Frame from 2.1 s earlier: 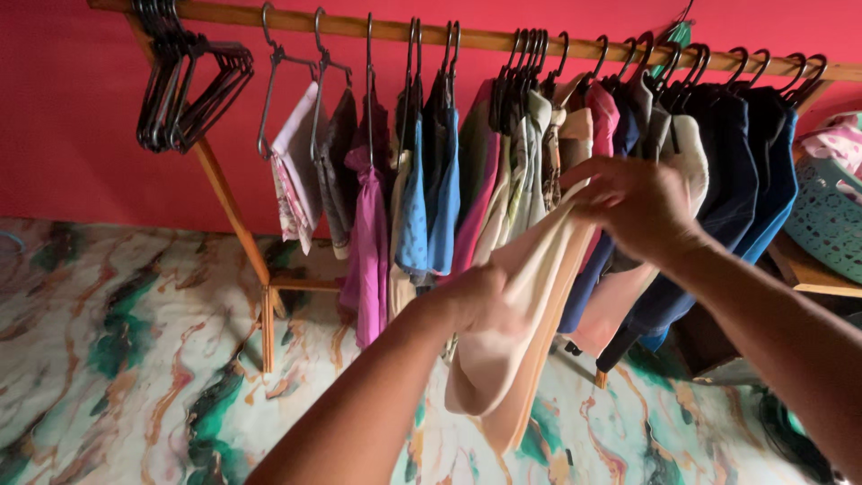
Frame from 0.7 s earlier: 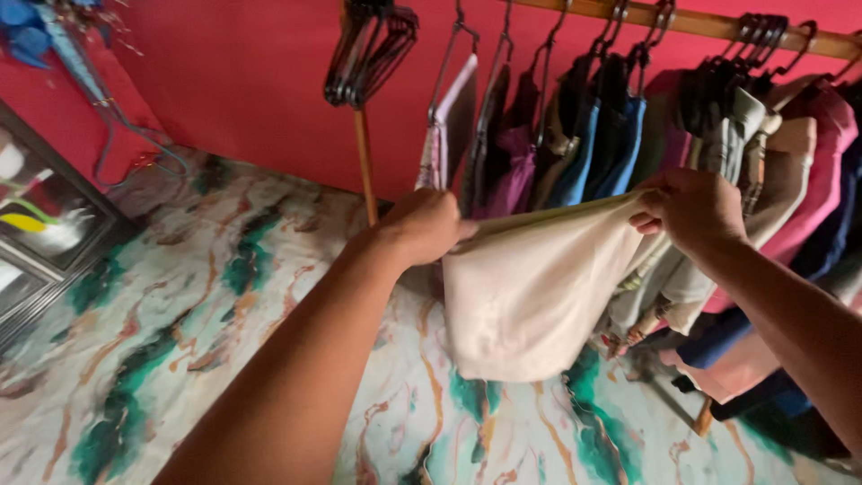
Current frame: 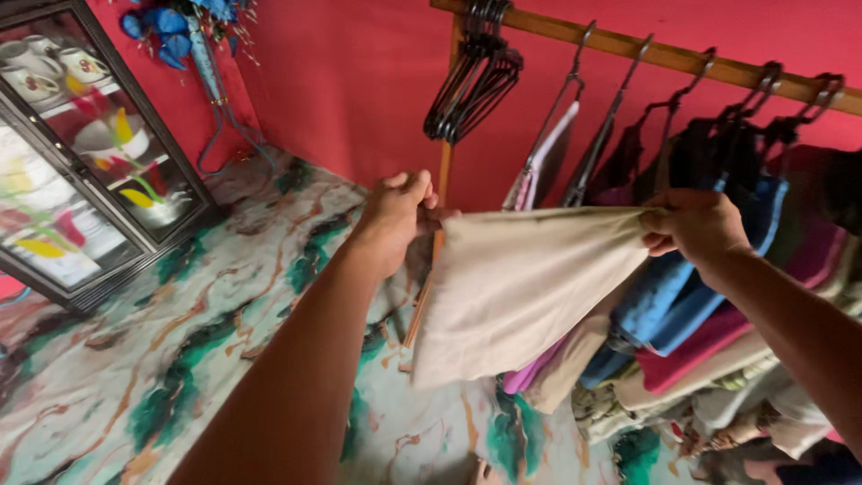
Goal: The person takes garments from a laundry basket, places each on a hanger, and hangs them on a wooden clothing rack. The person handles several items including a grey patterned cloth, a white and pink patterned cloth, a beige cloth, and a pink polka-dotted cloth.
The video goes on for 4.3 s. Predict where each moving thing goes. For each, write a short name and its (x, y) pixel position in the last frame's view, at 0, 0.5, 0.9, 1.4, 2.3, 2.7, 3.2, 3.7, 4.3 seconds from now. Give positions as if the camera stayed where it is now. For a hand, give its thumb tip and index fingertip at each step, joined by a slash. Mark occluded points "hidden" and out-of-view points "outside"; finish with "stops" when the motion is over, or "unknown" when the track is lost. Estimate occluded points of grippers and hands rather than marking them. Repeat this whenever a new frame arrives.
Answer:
beige cloth: (519, 290) (545, 273) (508, 240) (469, 212) (396, 186) (427, 214) (496, 251) (563, 200) (499, 238)
black plastic hanger: hidden hidden hidden hidden (532, 77) (547, 128) (537, 138) (538, 131) (573, 119)
left hand: (430, 174)/(436, 203) (538, 215)/(530, 217) (517, 172)/(515, 175) (497, 145)/(494, 147) (435, 133)/(423, 142) (473, 156)/(461, 169) (516, 169)/(516, 176) (575, 146)/(576, 138) (569, 193)/(571, 191)
right hand: (645, 215)/(640, 213) (558, 192)/(552, 196) (578, 161)/(577, 165) (557, 154)/(556, 155) (509, 134)/(509, 136) (538, 189)/(542, 187) (559, 201)/(567, 201) (595, 190)/(601, 190) (650, 176)/(641, 193)

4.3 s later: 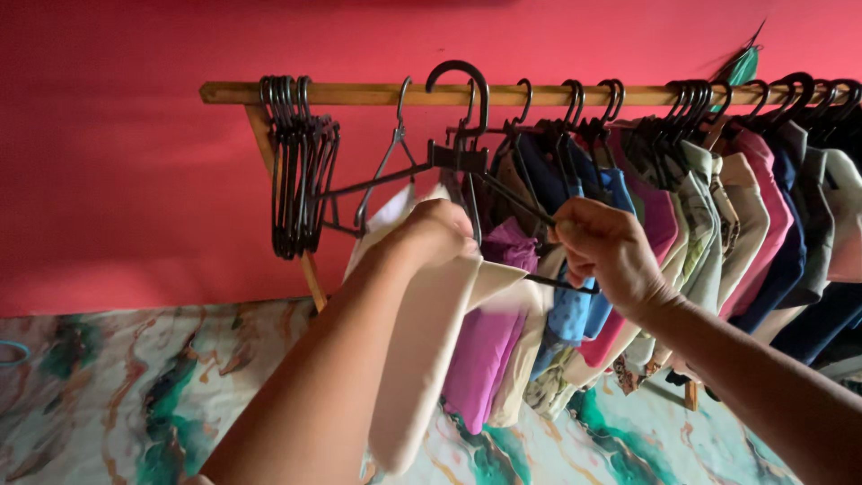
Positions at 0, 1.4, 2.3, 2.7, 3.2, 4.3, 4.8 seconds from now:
beige cloth: (428, 330) (400, 235) (399, 277) (459, 286) (471, 286) (499, 302) (455, 284)
black plastic hanger: (455, 189) (499, 127) (439, 167) (475, 154) (483, 157) (525, 175) (498, 174)
left hand: (473, 252)/(469, 248) (493, 265)/(481, 261) (516, 210)/(504, 216) (490, 213)/(498, 210) (399, 221)/(381, 217) (420, 199)/(418, 202) (570, 284)/(558, 295)
right hand: (562, 225)/(557, 241) (534, 236)/(536, 237) (532, 223)/(537, 207) (553, 213)/(550, 219) (565, 219)/(563, 223) (601, 224)/(605, 226) (589, 225)/(589, 232)

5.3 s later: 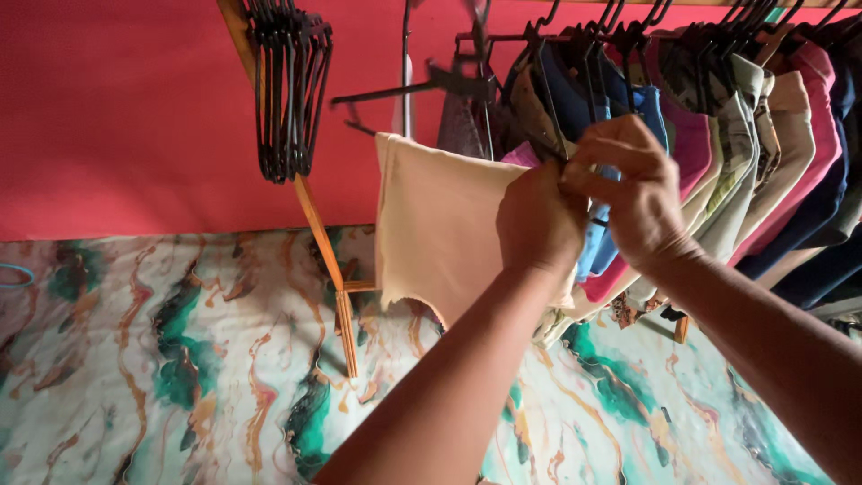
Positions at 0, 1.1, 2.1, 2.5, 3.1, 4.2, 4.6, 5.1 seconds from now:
beige cloth: (451, 229) (511, 230) (524, 221) (502, 231) (523, 180) (415, 217) (419, 231) (344, 234)
black plastic hanger: (465, 108) (528, 75) (554, 83) (565, 87) (597, 18) (472, 64) (423, 91) (368, 103)
left hand: (588, 178)/(577, 183) (472, 156)/(471, 165) (438, 159)/(427, 163) (424, 134)/(422, 137) (436, 85)/(448, 80) (599, 171)/(585, 173) (469, 138)/(477, 138) (369, 124)/(377, 137)
right hand: (577, 178)/(580, 168) (607, 149)/(571, 155) (640, 176)/(638, 165) (635, 188)/(638, 188) (679, 119)/(682, 125) (605, 123)/(585, 152) (517, 143)/(506, 180) (420, 154)/(429, 163)

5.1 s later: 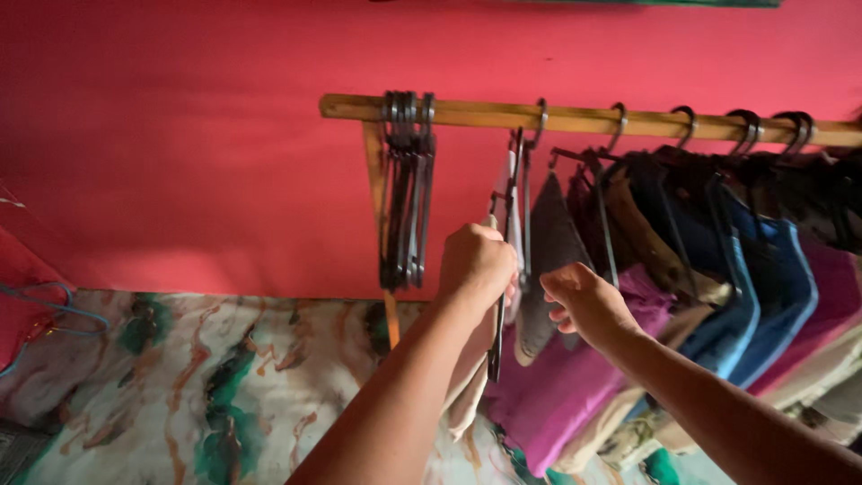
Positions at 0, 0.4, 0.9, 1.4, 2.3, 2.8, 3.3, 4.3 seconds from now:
beige cloth: (474, 370) (442, 350) (486, 294) (518, 312) (512, 272) stops
black plastic hanger: (509, 236) (479, 211) (535, 190) (559, 201) (556, 188) stops
white and pink patterned cloth on hanger: (509, 195) (505, 267) (550, 285) (573, 303) (546, 283) stops
grey patterned cloth on hanger: (550, 256) (550, 256) (584, 221) (597, 221) (577, 247) stops
left hand: (506, 255)/(514, 269) (484, 226)/(490, 234) (537, 190)/(543, 199) (555, 215)/(559, 224) (644, 282)/(661, 245) outside outside outside
right hand: (544, 278)/(547, 282) (512, 275)/(520, 279) (592, 244)/(601, 275) (602, 256)/(618, 276) (641, 375)/(652, 385) outside outside outside

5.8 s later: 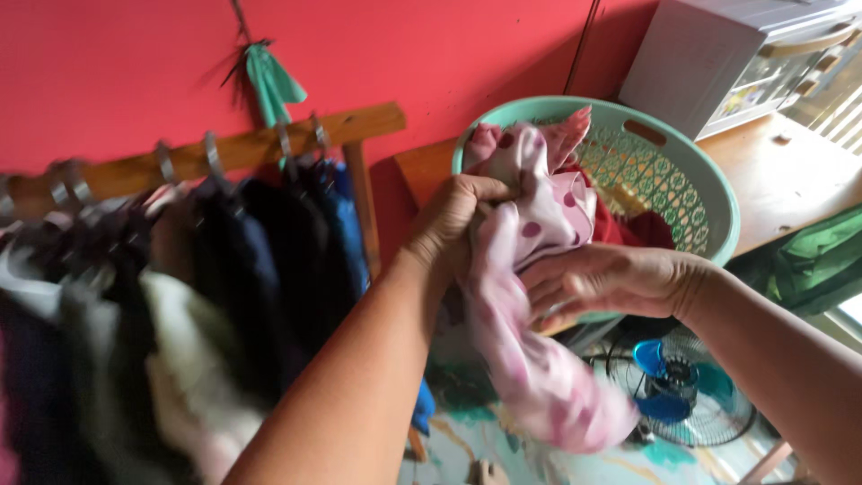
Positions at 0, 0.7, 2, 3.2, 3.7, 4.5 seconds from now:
pink polka-dotted cloth: (532, 276) (415, 402) outside outside outside outside
left hand: (492, 191)/(522, 196) (360, 350)/(360, 315) outside unknown
right hand: (583, 286)/(529, 285) (510, 270)/(494, 235) outside outside outside outside

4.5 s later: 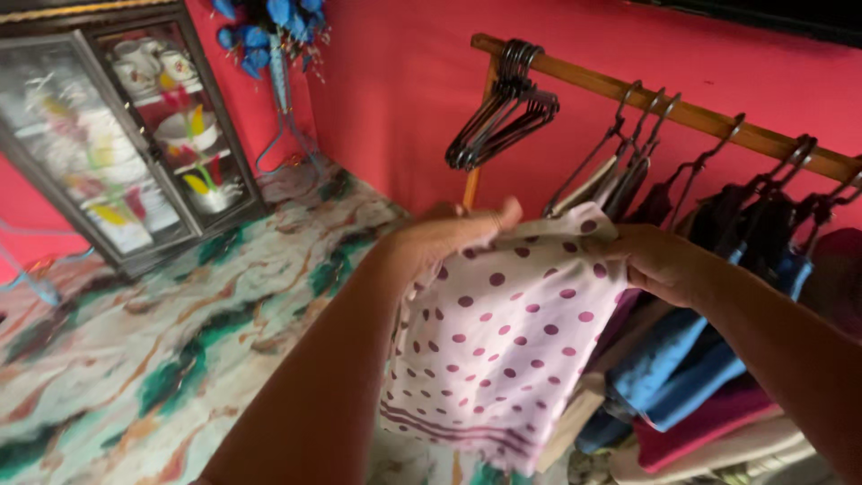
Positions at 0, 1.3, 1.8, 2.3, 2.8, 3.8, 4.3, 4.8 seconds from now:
pink polka-dotted cloth: (505, 337) (521, 207) (528, 199) (534, 204) (532, 152) (521, 228) (541, 155) (541, 203)
black plastic hanger: hidden (519, 101) (513, 105) (532, 109) (569, 106) (549, 254) (590, 217) (608, 191)
left hand: (489, 233)/(471, 242) (515, 132)/(507, 142) (502, 141)/(504, 141) (500, 140)/(501, 140) (514, 166)/(513, 162) (530, 155)/(533, 156) (576, 156)/(576, 157) (582, 171)/(577, 192)
right hand: (585, 245)/(582, 251) (554, 187)/(538, 188) (588, 170)/(565, 176) (585, 187)/(567, 184) (557, 161)/(550, 148) (583, 239)/(586, 246) (598, 195)/(592, 206) (609, 196)/(596, 199)

